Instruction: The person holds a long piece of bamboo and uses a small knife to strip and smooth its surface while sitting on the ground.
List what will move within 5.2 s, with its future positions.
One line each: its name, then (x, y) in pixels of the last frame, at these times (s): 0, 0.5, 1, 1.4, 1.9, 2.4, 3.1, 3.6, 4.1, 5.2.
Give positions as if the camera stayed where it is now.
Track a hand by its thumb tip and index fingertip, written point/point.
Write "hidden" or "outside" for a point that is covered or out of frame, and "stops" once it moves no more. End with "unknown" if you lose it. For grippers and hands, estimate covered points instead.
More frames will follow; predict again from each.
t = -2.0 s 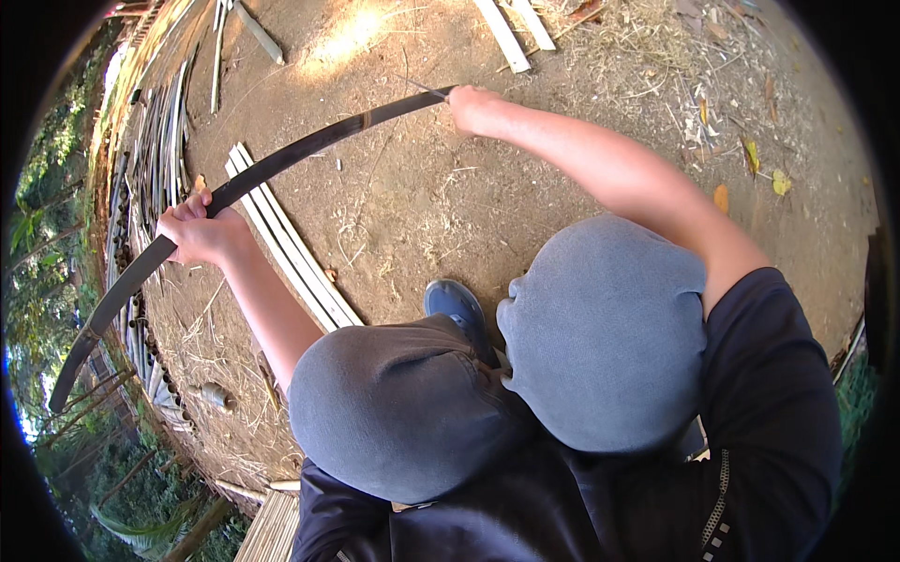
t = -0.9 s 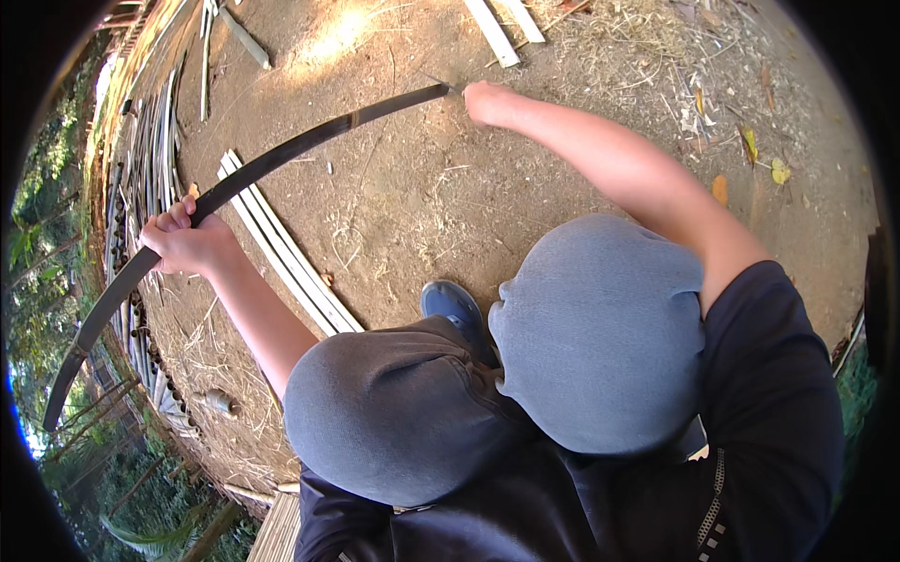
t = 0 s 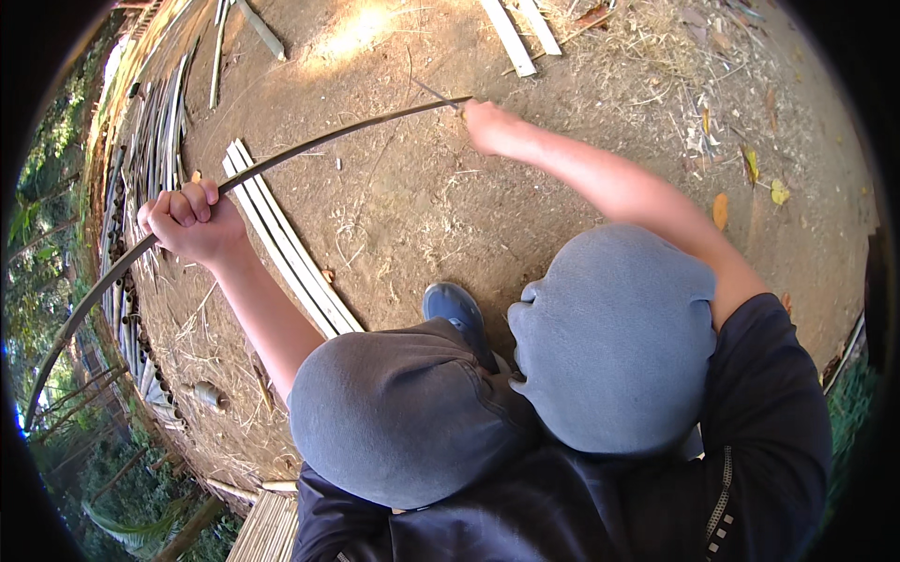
long bamboo strip with one dark side: (240, 177) (247, 157) (247, 168) (248, 161) (242, 174) (244, 170) (241, 169) (236, 182) stops
small yellow-handled knife: (454, 105) (444, 110) (459, 106) (479, 100) (420, 117) (481, 113) (480, 112) (443, 111) (407, 119) (426, 115)
left hand: (169, 197)/(168, 222) (165, 172)/(156, 201) (160, 182)/(159, 212) (157, 182)/(163, 212) (161, 197)/(168, 223) (166, 191)/(165, 217) (160, 189)/(167, 216) (162, 194)/(166, 208) stops
right hand: (469, 135)/(466, 122) (476, 141)/(473, 128) (488, 125)/(488, 117) (493, 134)/(492, 124) (456, 136)/(455, 122) (498, 140)/(493, 129) (496, 144)/(496, 136) (468, 139)/(463, 123) (452, 148)/(445, 129) (456, 128)/(455, 123)

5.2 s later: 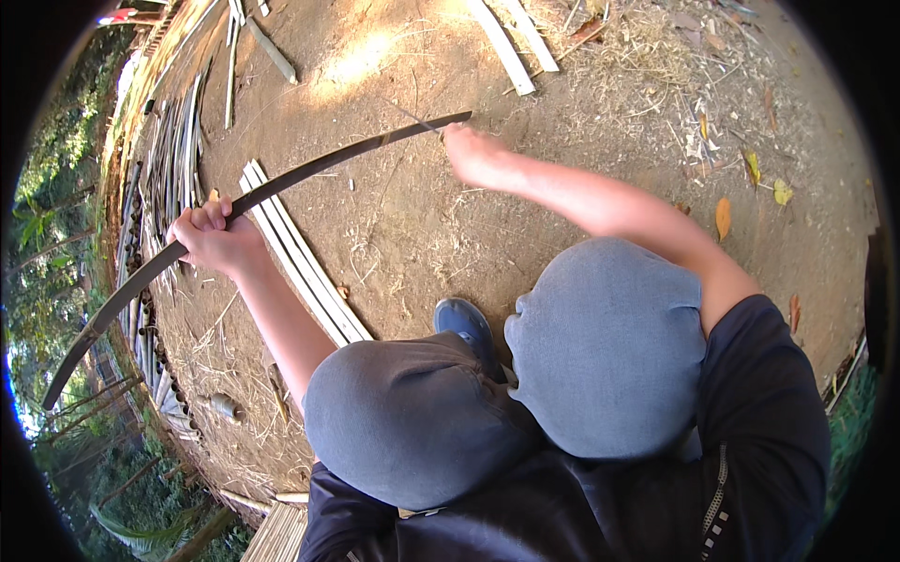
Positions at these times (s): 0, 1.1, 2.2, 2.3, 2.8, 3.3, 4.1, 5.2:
long bamboo strip with one dark side: (255, 197) (257, 188) (250, 183) (250, 178) (244, 170) (261, 170) (259, 176) (281, 173)
small yellow-handled knife: (435, 131) (453, 124) (467, 122) (469, 131) (463, 129) (425, 134) (400, 134) (640, 203)
left hand: (187, 206)/(188, 224) (183, 203)/(191, 224) (163, 200)/(183, 207) (160, 206)/(175, 199) (153, 235)/(168, 189) (163, 194)/(185, 202) (169, 202)/(193, 220) (191, 190)/(211, 197)
right hand: (463, 143)/(462, 138) (476, 139)/(478, 131) (491, 150)/(492, 138) (492, 158)/(492, 147) (478, 150)/(483, 156) (441, 151)/(450, 150) (437, 157)/(440, 148) (667, 234)/(666, 223)

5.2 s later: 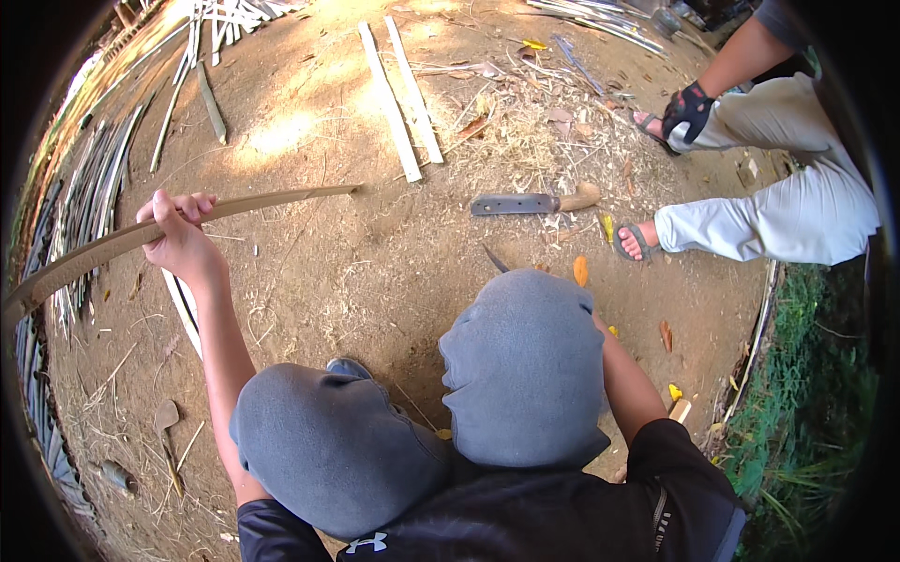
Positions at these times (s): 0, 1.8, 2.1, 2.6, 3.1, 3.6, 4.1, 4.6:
long bamboo strip with one dark side: (232, 207) (214, 215) (210, 211) (221, 208) (214, 212) (210, 215) (198, 228) (196, 233)
small yellow-handled knife: (502, 267) (611, 290) stops
large wooden-handled machete: (534, 204) (534, 207) (557, 195) (393, 181) (342, 203) (338, 212) (320, 222) (324, 221)
left hand: (159, 195)/(171, 209) (135, 216)/(151, 236) (139, 203)/(158, 214) (155, 189)/(173, 217) (138, 206)/(159, 233) (132, 212)/(156, 235) (129, 228)/(146, 252) (128, 234)/(143, 257)
right hand: (528, 290)/(527, 283) (580, 210)/(574, 195) (590, 216)/(586, 210) (403, 235)/(412, 223) (367, 251)/(368, 242) (364, 256)/(368, 247) stops

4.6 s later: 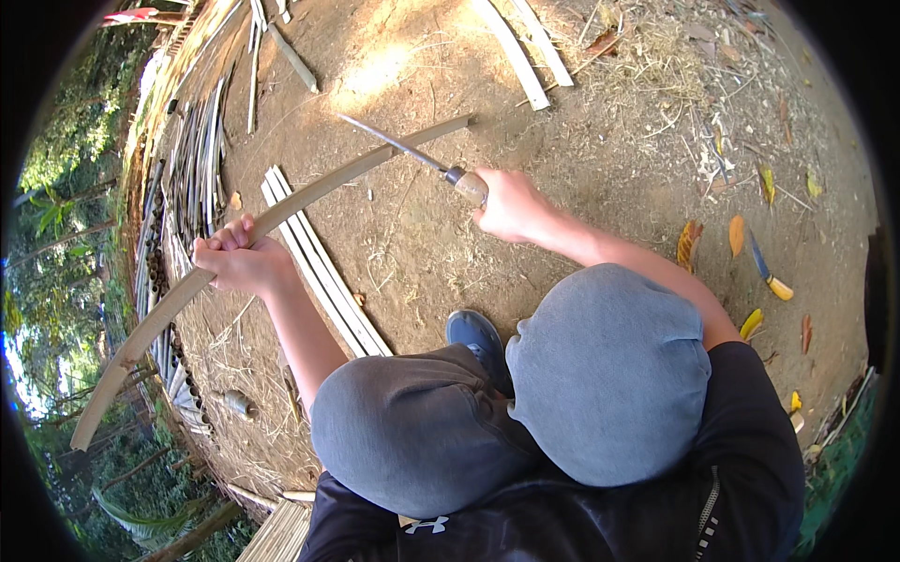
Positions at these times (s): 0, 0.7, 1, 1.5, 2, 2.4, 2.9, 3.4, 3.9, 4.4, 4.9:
long bamboo strip with one dark side: (276, 215) (276, 213) (278, 211) (276, 216) (273, 225) (274, 222) (275, 220) (276, 218) (274, 219) (255, 215) (273, 234)
large wooden-handled machete: (437, 166) (464, 146) (470, 142) (467, 159) (450, 161) (463, 140) (479, 132) (490, 132) (499, 144) (480, 142) (457, 146)
left hand: (200, 239)/(221, 255) (203, 237)/(221, 252) (199, 238)/(219, 251) (203, 243)/(219, 253) (207, 248)/(221, 252) (208, 248)/(221, 251) (204, 246)/(220, 249) (205, 243)/(220, 248) (201, 248)/(219, 247) (183, 236)/(208, 229) (206, 258)/(233, 272)
right hand: (485, 212)/(483, 194) (499, 198)/(497, 188) (503, 193)/(501, 184) (503, 204)/(500, 186) (499, 195)/(496, 183) (506, 184)/(504, 174) (515, 177)/(515, 167) (521, 170)/(521, 159) (523, 180)/(526, 172) (502, 189)/(510, 167) (489, 184)/(496, 177)

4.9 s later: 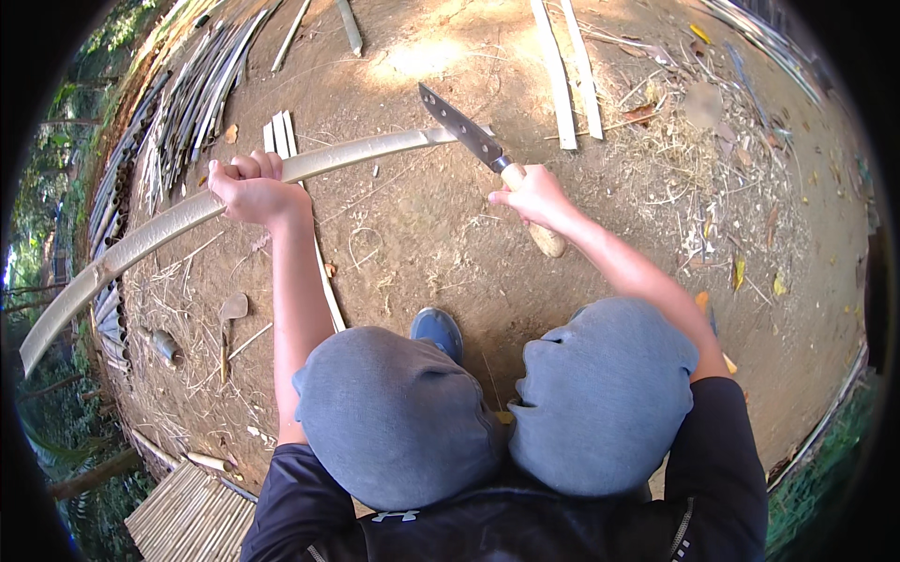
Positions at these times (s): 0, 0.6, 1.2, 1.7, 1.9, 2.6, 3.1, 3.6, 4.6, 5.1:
large wooden-handled machete: (489, 153) (469, 164) (476, 164) (466, 173) (476, 165) (478, 180) (479, 167) (477, 169) (453, 175) (473, 169)
left hand: (216, 163)/(240, 190) (219, 170)/(239, 190) (225, 163)/(239, 178) (219, 176)/(243, 190) (225, 174)/(255, 185) (224, 174)/(261, 186) (223, 177)/(256, 190) (216, 180)/(248, 191) stops
right hand: (505, 198)/(514, 194) (497, 205)/(501, 190) (508, 196)/(511, 172) (497, 210)/(500, 192) (501, 205)/(506, 180) (504, 216)/(513, 194) (503, 211)/(511, 186) (501, 208)/(505, 188) (489, 209)/(489, 194) (499, 211)/(503, 191)

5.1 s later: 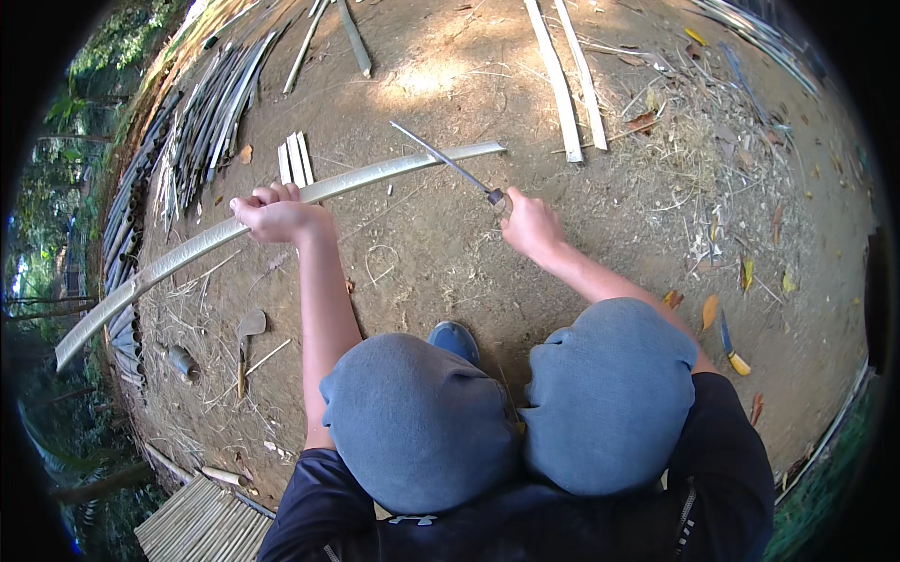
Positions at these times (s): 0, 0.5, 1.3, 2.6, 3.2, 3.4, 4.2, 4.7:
large wooden-handled machete: (480, 185) (480, 189) (465, 198) (487, 191) (464, 194) (474, 186) (497, 181) (503, 185)
right hand: (506, 225)/(509, 206) (508, 223)/(509, 205) (503, 228)/(500, 204) (516, 224)/(513, 209) (507, 223)/(499, 210) (511, 220)/(506, 210) (527, 214)/(522, 203) (533, 215)/(532, 211)

